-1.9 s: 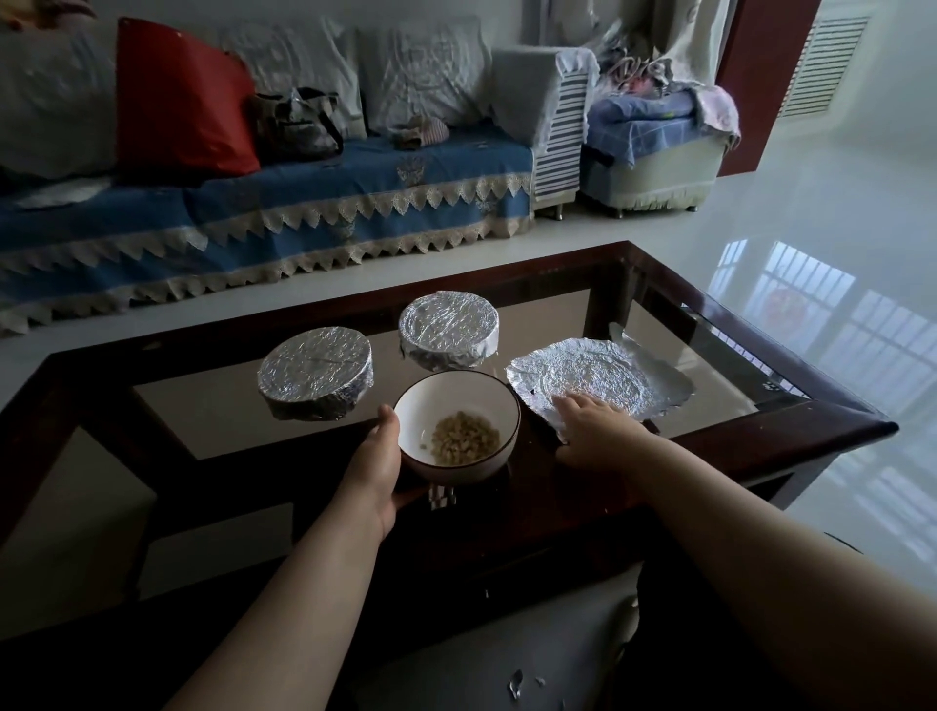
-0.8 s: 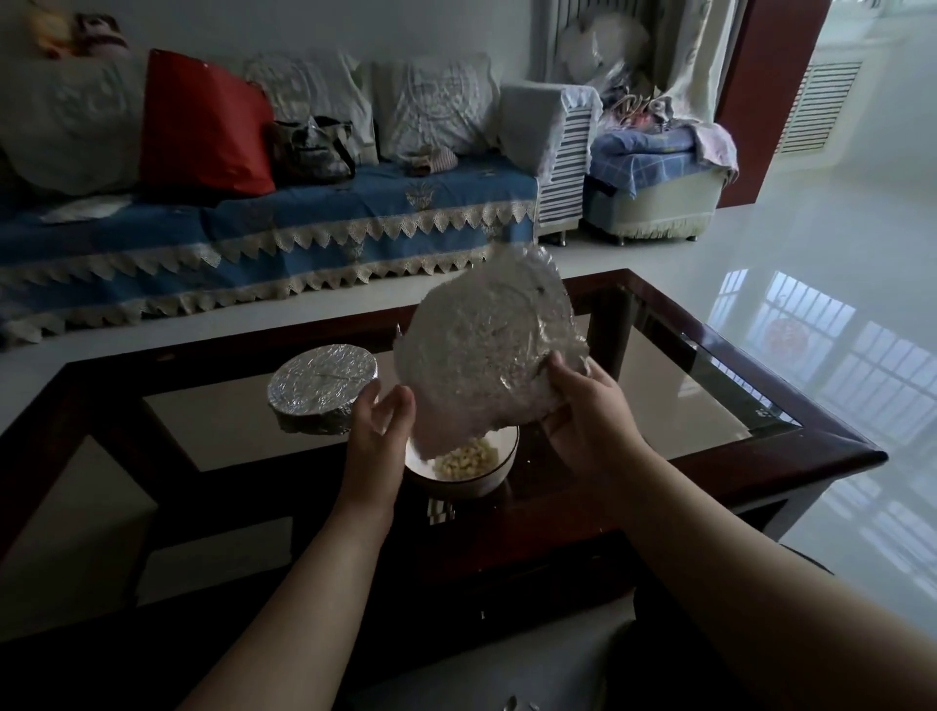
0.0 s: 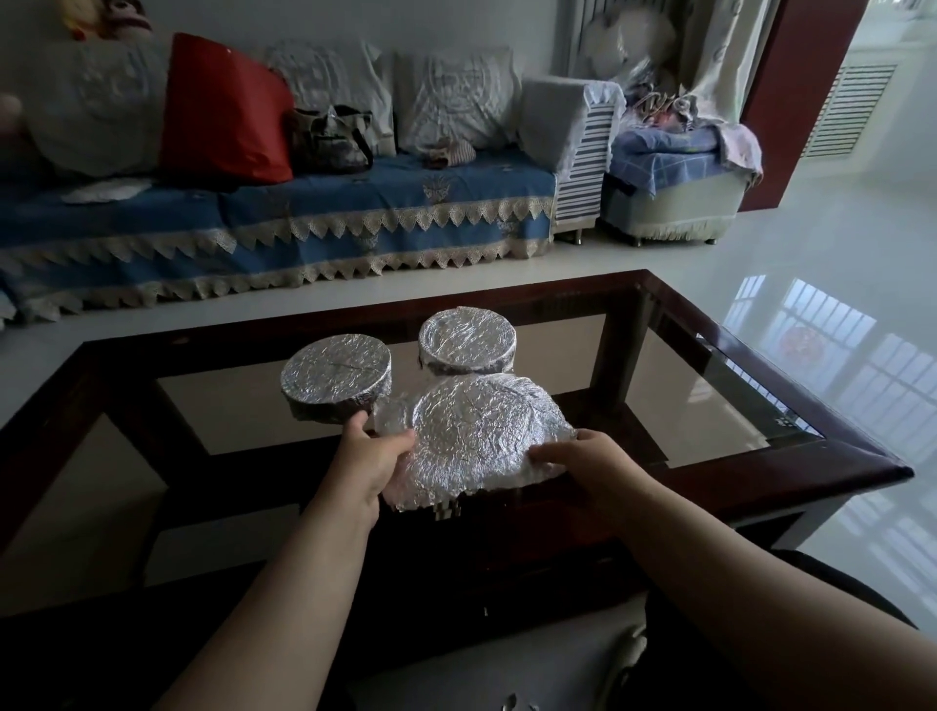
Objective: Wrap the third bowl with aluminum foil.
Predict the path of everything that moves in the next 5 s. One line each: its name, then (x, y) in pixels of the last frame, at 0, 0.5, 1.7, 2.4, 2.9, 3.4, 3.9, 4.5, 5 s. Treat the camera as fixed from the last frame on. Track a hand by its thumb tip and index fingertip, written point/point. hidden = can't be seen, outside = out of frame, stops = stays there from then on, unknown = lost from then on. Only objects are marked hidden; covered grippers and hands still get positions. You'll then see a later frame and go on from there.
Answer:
aluminum foil sheet: (471, 435) (481, 438) (474, 451) (474, 460) (473, 453) (470, 445) (469, 444) (468, 440) (487, 438)
left hand: (413, 428)/(363, 407) (455, 390)/(430, 348) (463, 412)/(450, 371) (463, 423)/(450, 379) (463, 426)/(457, 380) (488, 442)/(456, 392) (483, 504)/(437, 396) (474, 514)/(431, 382) (508, 440)/(502, 390)
right hand: (529, 456)/(536, 451) (507, 375)/(499, 326) (471, 411)/(466, 374) (470, 421)/(468, 381) (479, 408)/(467, 381) (475, 433)/(473, 395) (476, 501)/(481, 406) (477, 499)/(496, 385) (494, 423)/(511, 383)

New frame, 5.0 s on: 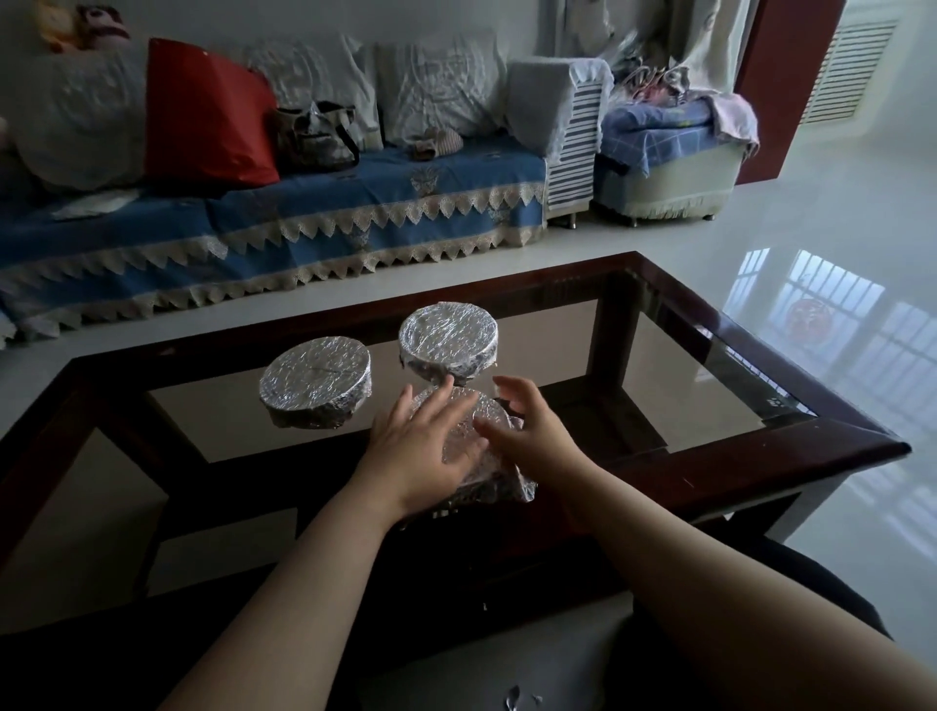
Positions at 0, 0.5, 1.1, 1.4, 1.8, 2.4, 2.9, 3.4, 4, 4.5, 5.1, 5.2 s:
left hand: (485, 438)/(479, 386) (495, 448)/(482, 399) (493, 448)/(481, 398) (493, 449)/(481, 398) (493, 449)/(482, 400) (495, 449)/(481, 399) (491, 442)/(475, 396) (500, 459)/(470, 398) stops
right hand: (472, 421)/(490, 379) (497, 412)/(488, 415) (509, 412)/(495, 423) (499, 417)/(493, 422) (493, 412)/(494, 425) (497, 408)/(497, 423) (498, 408)/(483, 425) (493, 406)/(494, 424) (498, 427)/(486, 425) (498, 433)/(502, 434) (495, 431)/(495, 446) (494, 428)/(499, 448)

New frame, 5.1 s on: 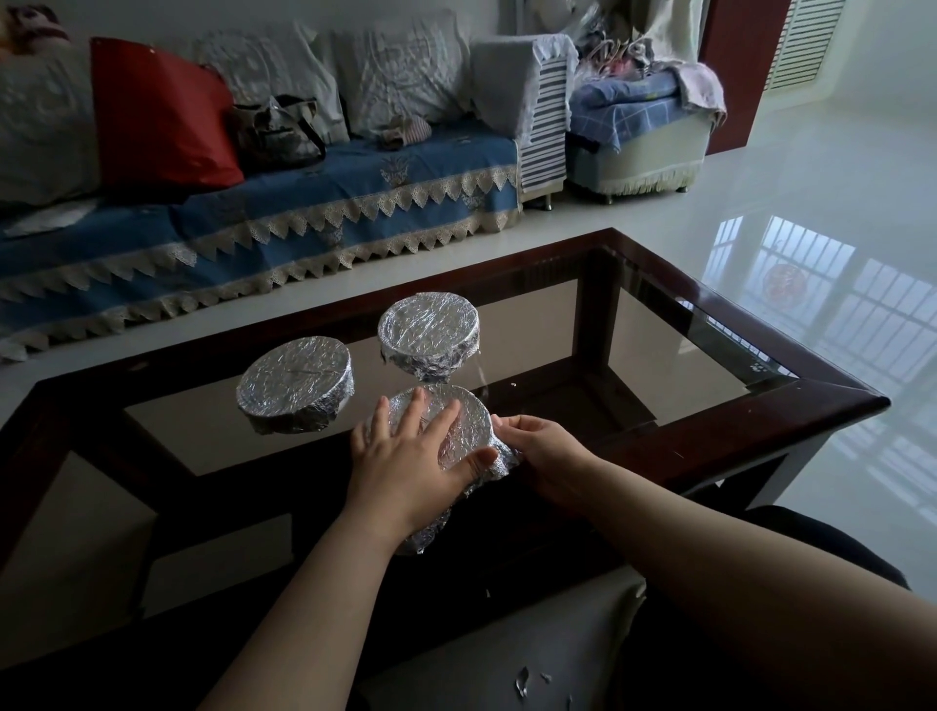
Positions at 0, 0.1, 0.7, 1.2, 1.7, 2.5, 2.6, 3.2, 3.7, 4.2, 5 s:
left hand: (487, 450)/(455, 387) (487, 450)/(455, 388) (487, 450)/(456, 389) (487, 447)/(453, 389) (484, 432)/(442, 387) (460, 431)/(410, 386) (460, 430)/(408, 388) (442, 411)/(389, 386) (455, 440)/(379, 392) (454, 436)/(380, 393) (439, 425)/(373, 397)
right hand: (483, 419)/(484, 435) (482, 416)/(489, 436) (485, 413)/(483, 431) (482, 417)/(481, 420) (492, 416)/(479, 432) (493, 412)/(488, 432) (492, 417)/(489, 427) (509, 400)/(503, 407) (489, 409)/(489, 428) (494, 410)/(500, 442) (508, 411)/(495, 413)

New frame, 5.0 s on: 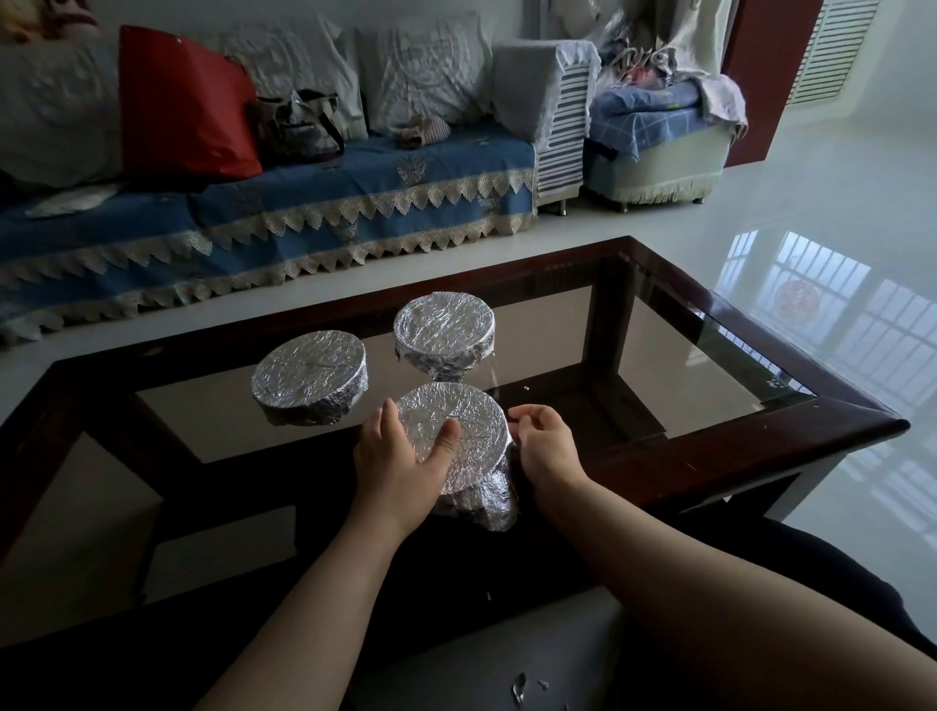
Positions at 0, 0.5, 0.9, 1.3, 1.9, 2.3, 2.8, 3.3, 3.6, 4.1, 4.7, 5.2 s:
left hand: (454, 425)/(388, 393) (486, 457)/(436, 382) (493, 469)/(427, 385) (495, 461)/(420, 386) (478, 435)/(401, 387) (485, 450)/(401, 398) (486, 448)/(402, 401) (482, 442)/(391, 397) (493, 452)/(401, 396) (490, 460)/(398, 394) (501, 456)/(377, 407) (495, 461)/(416, 376)
right hand: (521, 414)/(508, 416) (503, 399)/(503, 404) (507, 417)/(509, 441) (501, 415)/(501, 433) (504, 419)/(505, 415) (511, 416)/(507, 431) (505, 418)/(498, 443) (531, 403)/(529, 404) (510, 416)/(501, 413) (520, 412)/(519, 439) (522, 429)/(525, 413) (520, 414)/(514, 402)

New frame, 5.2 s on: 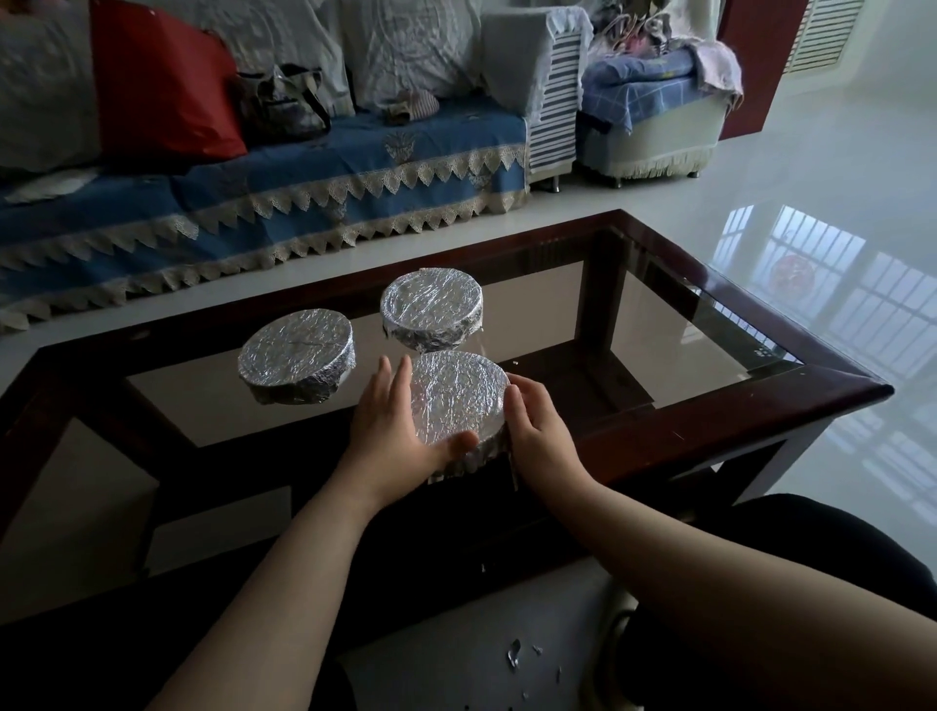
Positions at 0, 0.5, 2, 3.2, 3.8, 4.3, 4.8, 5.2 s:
left hand: (479, 431)/(402, 351) (485, 442)/(402, 357) (499, 441)/(412, 358) (493, 419)/(384, 369) (495, 420)/(391, 370) (474, 432)/(385, 373) (470, 436)/(389, 376) (459, 440)/(391, 392)
right hand: (506, 386)/(501, 375) (515, 381)/(507, 404) (519, 384)/(504, 393) (518, 376)/(507, 374) (500, 383)/(492, 400) (508, 379)/(498, 393) (497, 383)/(499, 386) (525, 375)/(508, 375)

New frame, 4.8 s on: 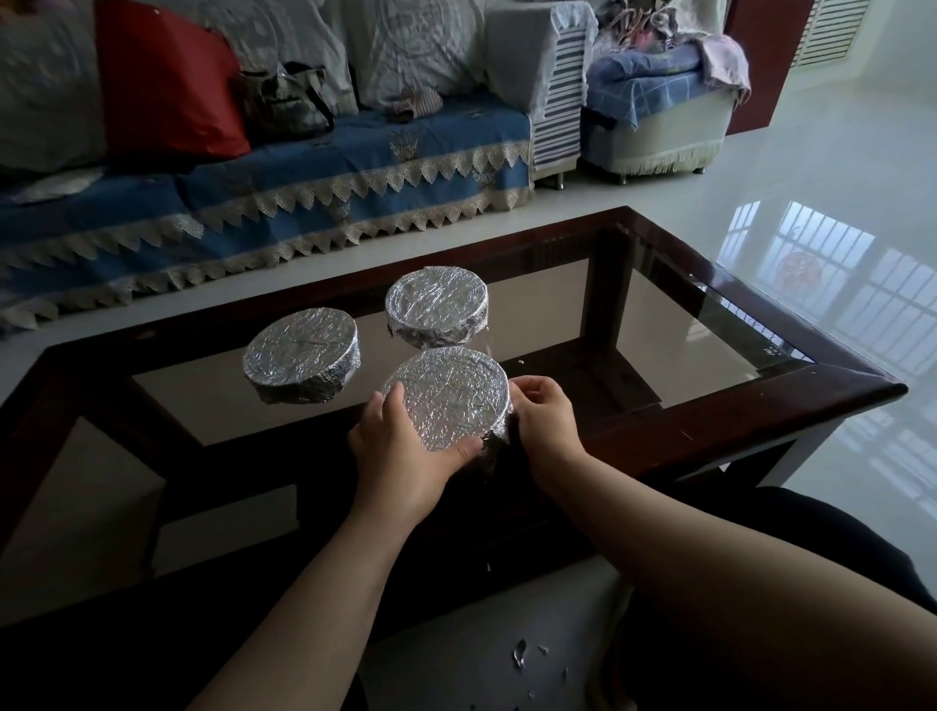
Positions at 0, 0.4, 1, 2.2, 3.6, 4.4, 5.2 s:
aluminum foil sheet: (447, 397) (453, 397) (453, 398) (447, 393) (438, 389) (433, 385) (434, 381)
white bowl with dark rim: (447, 408) (453, 409) (453, 410) (447, 404) (438, 401) (433, 397) (434, 393)
left hand: (476, 436)/(395, 375) (465, 440)/(397, 392) (486, 449)/(435, 386) (477, 416)/(428, 367) (475, 416)/(384, 361) (463, 418)/(364, 371) (460, 413)/(361, 363)
right hand: (503, 382)/(505, 385) (531, 374)/(515, 374) (512, 385)/(507, 380) (526, 385)/(519, 382) (520, 395)/(509, 372) (502, 386)/(494, 399) (495, 399)/(495, 388)

